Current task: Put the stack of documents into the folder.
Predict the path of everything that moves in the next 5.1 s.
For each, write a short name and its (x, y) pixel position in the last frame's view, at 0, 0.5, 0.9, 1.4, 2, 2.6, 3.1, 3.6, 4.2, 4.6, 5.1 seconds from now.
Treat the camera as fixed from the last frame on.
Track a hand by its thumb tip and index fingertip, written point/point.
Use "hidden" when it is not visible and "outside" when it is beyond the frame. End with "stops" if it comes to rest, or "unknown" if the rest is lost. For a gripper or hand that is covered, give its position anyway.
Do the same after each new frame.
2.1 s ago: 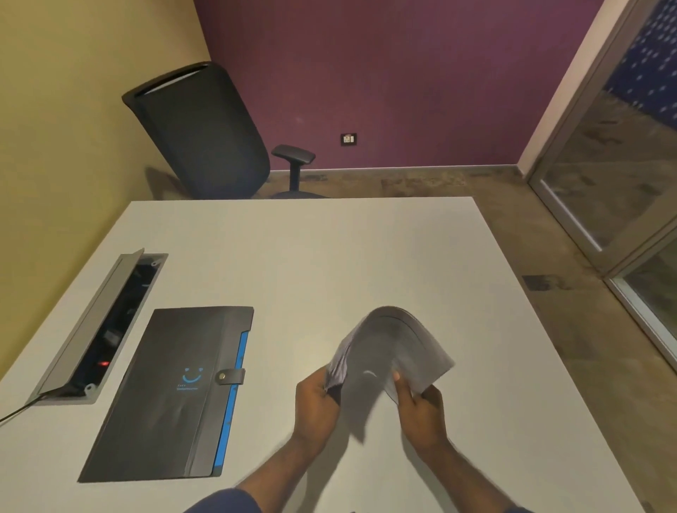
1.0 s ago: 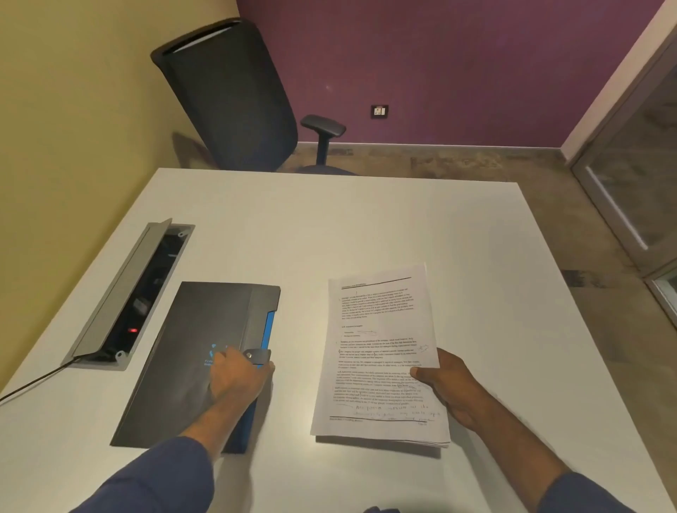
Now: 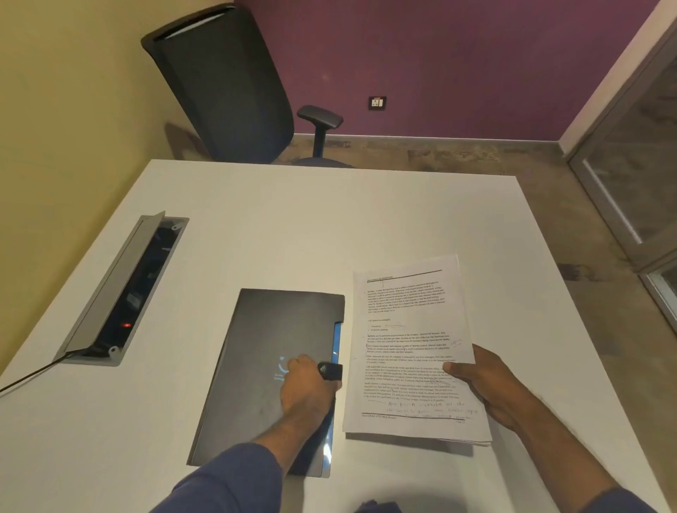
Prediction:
stack of printed white papers: (413, 347) (414, 341) (393, 350) (387, 368) (389, 344) (394, 301) (371, 290) (340, 325) (343, 309) (325, 319) (329, 327)
dark gray and blue expanding folder: (273, 376) (274, 375) (274, 378) (273, 378) (276, 372) (306, 364) (327, 381) (342, 384) (335, 389) (327, 376) (338, 374)
left hand: (337, 380)/(318, 370) (350, 376)/(339, 367) (349, 376)/(339, 368) (333, 384)/(306, 359) (308, 358)/(308, 350) (300, 328)/(298, 320) (320, 331)/(313, 300) (320, 332)/(313, 298) (328, 339)/(321, 308) (321, 332)/(309, 301) (325, 330)/(310, 288)
right hand: (443, 370)/(435, 351) (441, 366)/(435, 345) (431, 372)/(416, 351) (436, 370)/(407, 348) (428, 364)/(415, 340) (436, 311)/(430, 288) (411, 280)/(406, 263) (347, 309)/(346, 288) (350, 295)/(352, 269) (320, 315)/(331, 294) (336, 345)/(339, 317)

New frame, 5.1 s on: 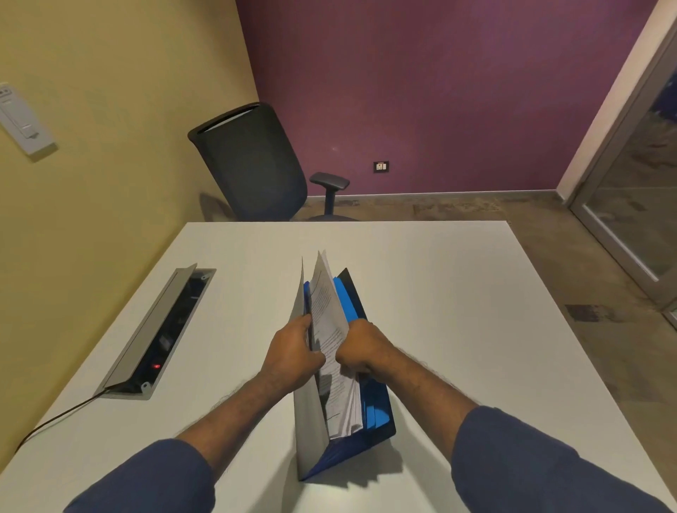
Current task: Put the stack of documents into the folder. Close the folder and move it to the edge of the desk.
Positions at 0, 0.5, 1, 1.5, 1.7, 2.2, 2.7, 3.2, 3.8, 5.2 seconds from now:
stack of printed white papers: (333, 349) (334, 349) (339, 359) (340, 361) (341, 358) (340, 347) (346, 360) (348, 364) (354, 364) (364, 384)
dark gray and blue expanding folder: (338, 383) (340, 383) (334, 384) (328, 382) (330, 375) (331, 371) (332, 376) (334, 379) (333, 381) (329, 388)
left hand: (330, 352)/(317, 316) (326, 353)/(319, 323) (330, 361)/(322, 326) (337, 354)/(328, 322) (337, 352)/(325, 320) (345, 345)/(330, 314) (342, 351)/(331, 321) (343, 350)/(337, 327) (343, 352)/(338, 328) (361, 365)/(359, 337)
right hand: (339, 365)/(342, 341) (348, 360)/(352, 338) (348, 346)/(355, 332) (355, 343)/(349, 340) (353, 338)/(353, 333) (353, 336)/(352, 336) (356, 338)/(362, 339) (350, 340)/(363, 347) (365, 351)/(377, 352) (374, 390)/(374, 371)

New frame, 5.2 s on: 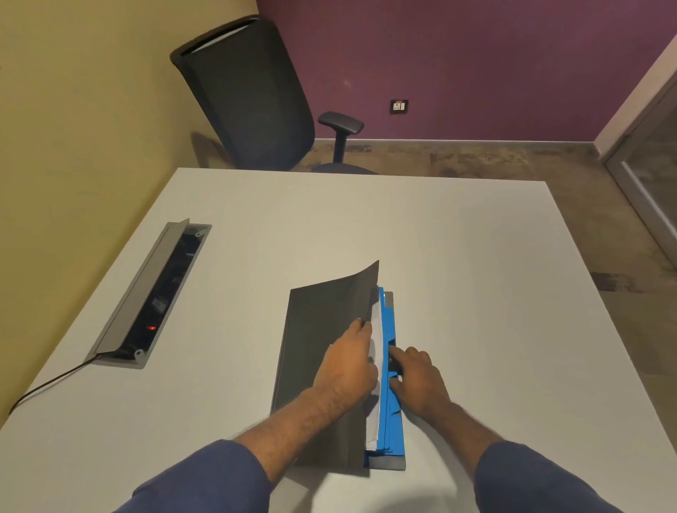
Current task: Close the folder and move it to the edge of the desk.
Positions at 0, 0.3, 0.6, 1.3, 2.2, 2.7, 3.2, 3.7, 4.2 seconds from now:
dark gray and blue expanding folder: (336, 372) (336, 372) (342, 373) (342, 374) (343, 375) (339, 376) (278, 348) (207, 345) (208, 360)
left hand: (375, 354)/(374, 322) (386, 369)/(386, 334) (384, 393)/(374, 354) (382, 399)/(371, 350) (360, 389)/(344, 349) (293, 376)/(280, 384) (223, 351)/(216, 345) (153, 355)/(148, 346) (156, 369)/(148, 360)
right hand: (385, 374)/(386, 352) (400, 367)/(397, 366) (406, 367)/(405, 357) (386, 357)/(384, 361) (393, 368)/(409, 372) (386, 382)/(392, 392) (331, 361)/(332, 373) (256, 365)/(255, 368) (256, 375)/(253, 377)

